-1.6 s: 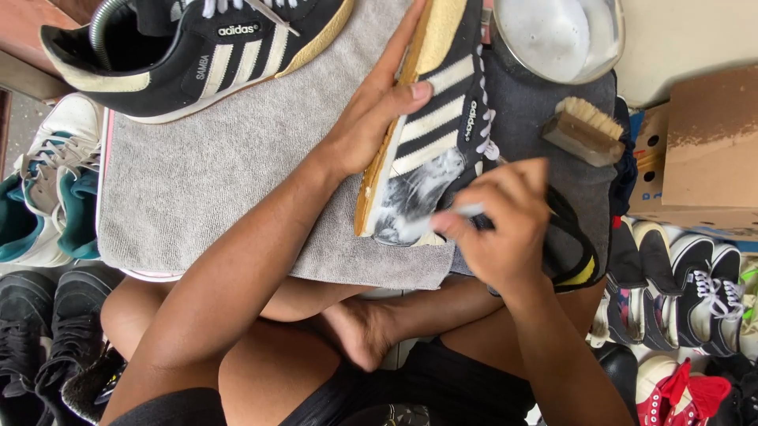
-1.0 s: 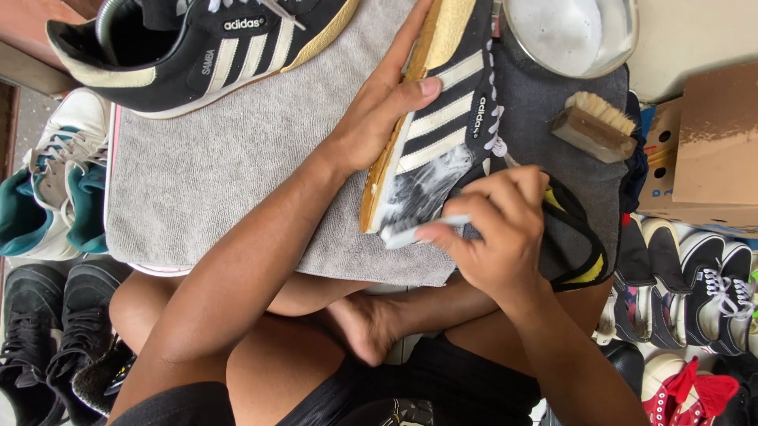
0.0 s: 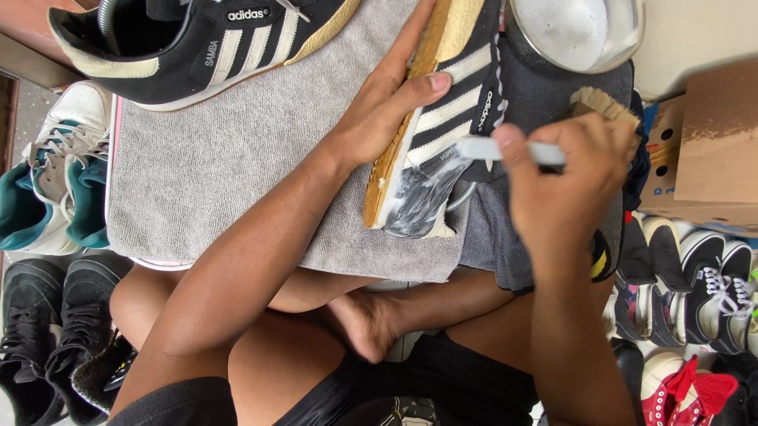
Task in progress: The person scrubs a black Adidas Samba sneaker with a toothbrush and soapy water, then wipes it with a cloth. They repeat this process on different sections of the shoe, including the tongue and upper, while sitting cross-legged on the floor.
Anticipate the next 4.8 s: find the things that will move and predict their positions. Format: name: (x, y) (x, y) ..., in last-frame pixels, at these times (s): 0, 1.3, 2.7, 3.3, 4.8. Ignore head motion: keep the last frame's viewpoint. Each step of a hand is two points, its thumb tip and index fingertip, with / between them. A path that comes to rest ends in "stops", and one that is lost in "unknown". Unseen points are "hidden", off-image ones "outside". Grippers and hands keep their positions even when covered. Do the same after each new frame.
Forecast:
white toothbrush: (509, 150) (495, 177) (460, 188) (453, 164) (487, 180)
left hand: (443, 75)/outside (442, 79)/outside (445, 78)/outside (447, 70)/(442, 8) (443, 76)/outside
right hand: (501, 123)/(536, 153) (483, 157)/(516, 161) (456, 140)/(485, 161) (464, 98)/(494, 139) (497, 138)/(506, 180)

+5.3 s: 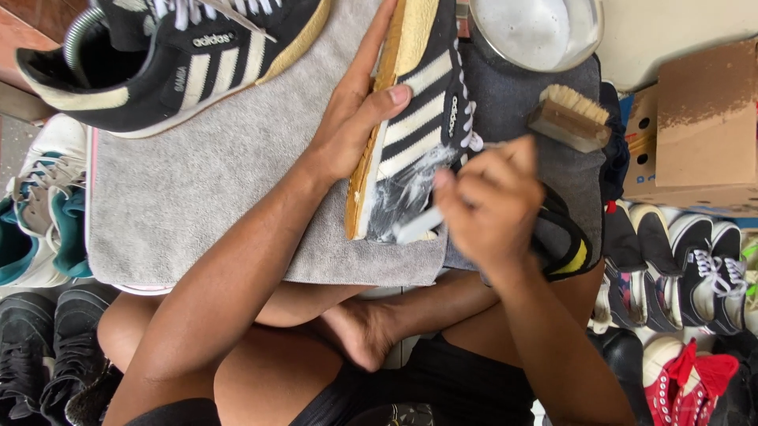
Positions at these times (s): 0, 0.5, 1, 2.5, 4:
white toothbrush: (436, 217) (478, 159) (448, 176) (422, 242) (470, 161)
left hand: (403, 87)/outside (404, 86)/(391, 2) (408, 86)/(393, 12) (402, 81)/(394, 15) (405, 82)/(397, 18)
right hand: (435, 172)/(457, 199) (494, 107)/(499, 145) (457, 120)/(474, 156) (426, 199)/(453, 229) (485, 107)/(491, 144)

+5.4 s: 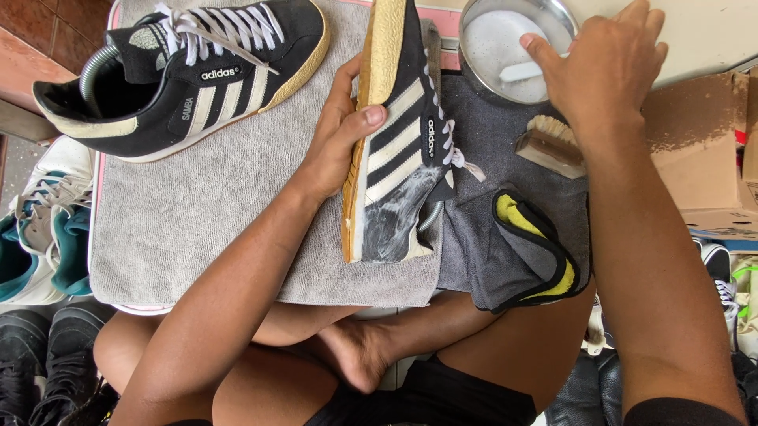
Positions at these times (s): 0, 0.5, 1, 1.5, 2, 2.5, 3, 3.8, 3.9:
white toothbrush: (540, 67) (440, 156) (446, 148) (445, 142) (412, 174) (441, 159) (485, 152) (472, 142) (471, 142)
left hand: (378, 113)/(376, 57) (374, 108)/(362, 49) (382, 108)/(368, 46) (382, 109)/(366, 46) (383, 115)/(378, 50) (388, 114)/(388, 50) (389, 110)/(383, 50) (406, 56)/outside (405, 59)/outside
right hand: (524, 34)/(578, 47) (415, 118)/(469, 140) (426, 103)/(476, 126) (425, 109)/(470, 126) (385, 152)/(439, 145) (408, 132)/(462, 145) (519, 120)/(493, 143) (434, 144)/(477, 143) (431, 144)/(478, 141)

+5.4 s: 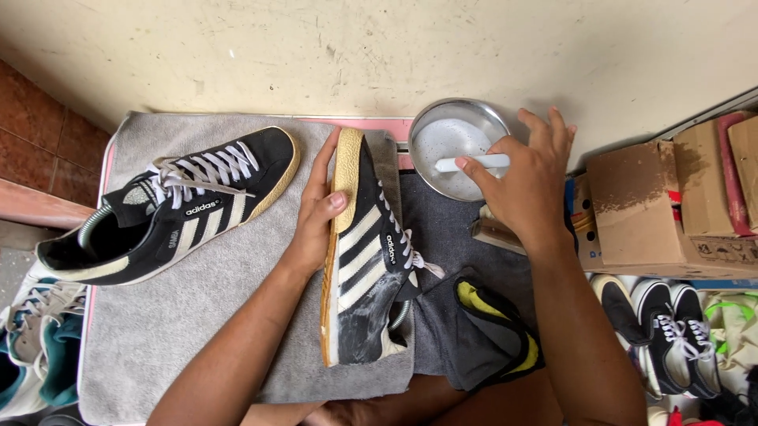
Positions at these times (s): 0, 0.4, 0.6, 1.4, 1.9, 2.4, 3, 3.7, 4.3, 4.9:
black Adidas Samba sneaker: (361, 253) (362, 251) (359, 254) (359, 244) (362, 244) (362, 238) (362, 240) (358, 247) (358, 247) (351, 252)
white toothbrush: (474, 162) (491, 163) (493, 166) (406, 252) (404, 290) (374, 314) (412, 227) (382, 254) (423, 200) (452, 207)
left hand: (353, 198)/(344, 125) (343, 196)/(337, 124) (330, 194)/(325, 130) (349, 191)/(334, 128) (349, 192)/(335, 126) (351, 189)/(337, 126) (353, 193)/(341, 130) (348, 195)/(346, 128) (342, 197)/(345, 128) (326, 188)/(355, 141)
right hand: (462, 164)/(490, 158) (479, 159)/(507, 162) (480, 164)/(510, 168) (383, 252)/(422, 246) (384, 292)/(424, 279) (355, 323)/(395, 296) (388, 225)/(426, 217) (359, 256)/(397, 237) (390, 213)/(426, 205) (442, 202)/(457, 203)

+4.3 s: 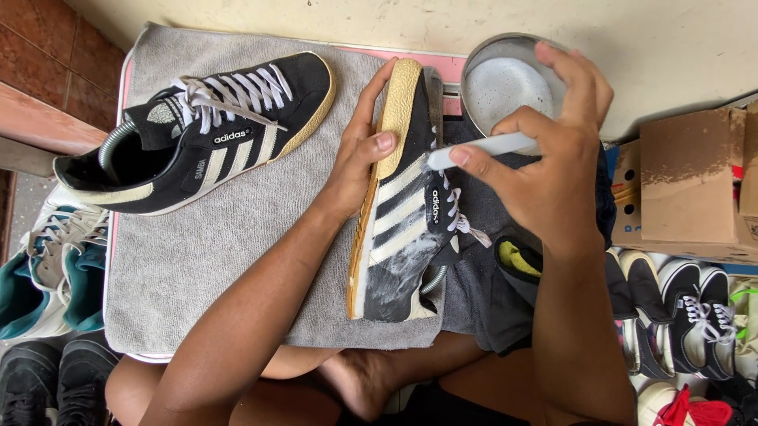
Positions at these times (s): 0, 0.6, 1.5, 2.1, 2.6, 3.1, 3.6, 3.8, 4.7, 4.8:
black Adidas Samba sneaker: (400, 199) (388, 204) (401, 194) (406, 199) (400, 197) (393, 196) (392, 193) (397, 192) (401, 195) (404, 177)
white toothbrush: (481, 149) (516, 157) (415, 232) (454, 284) (518, 254) (522, 242) (519, 257) stops
gray and yellow cloth: (507, 296) (507, 296) (507, 296) (507, 296) (507, 296) (520, 299) (544, 298) (489, 269) (570, 309) (398, 265)
left hand: (390, 139)/(393, 61) (369, 130)/(400, 80) (399, 134)/(391, 63) (406, 139)/(388, 70) (389, 132)/(383, 76) (368, 129)/(387, 83) (371, 131)/(383, 81) (377, 131)/(382, 76) (390, 132)/(376, 71) (391, 132)/(382, 74)
right hand: (442, 162)/(481, 156) (506, 151)/(518, 155) (387, 243)/(433, 217) (421, 288)/(467, 273) (520, 258)/(534, 254) (493, 299)/(546, 249) (544, 302)/(569, 259) (469, 269)/(501, 229) (516, 313)/(525, 291) (397, 298)/(389, 283)

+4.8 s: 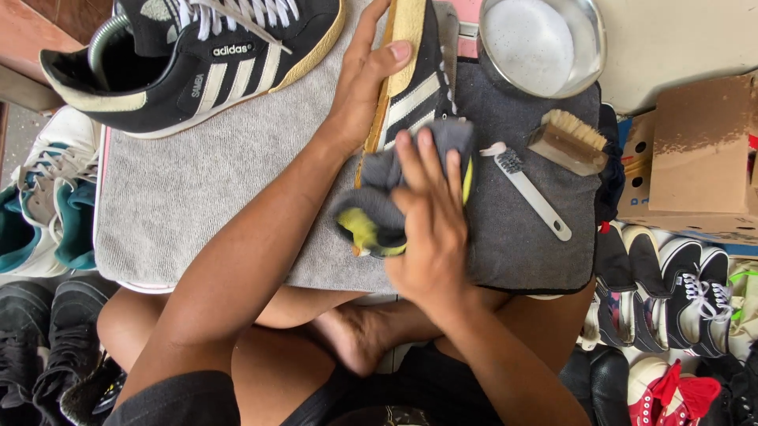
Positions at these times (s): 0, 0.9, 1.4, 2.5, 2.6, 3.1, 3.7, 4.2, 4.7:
black Adidas Samba sneaker: (412, 109) (415, 133) (411, 132) (413, 134) (416, 132) (414, 128) (410, 120) (403, 105) (419, 118)
gray and yellow cloth: (403, 189) (488, 271) (583, 166) (462, 276) (479, 230) (441, 297) (387, 230) (387, 162) (375, 277)
left hand: (402, 49)/outside (407, 48)/outside (412, 48)/outside (413, 44)/(415, 3) (412, 46)/outside (412, 41)/outside (403, 47)/outside (409, 49)/outside (409, 49)/outside
right hand: (400, 222)/(392, 213) (483, 286)/(484, 265) (509, 204)/(544, 197) (465, 294)/(458, 261) (445, 273)/(463, 224) (466, 312)/(450, 287) (402, 238)/(409, 247) (416, 179)/(397, 175) (369, 288)/(369, 265)

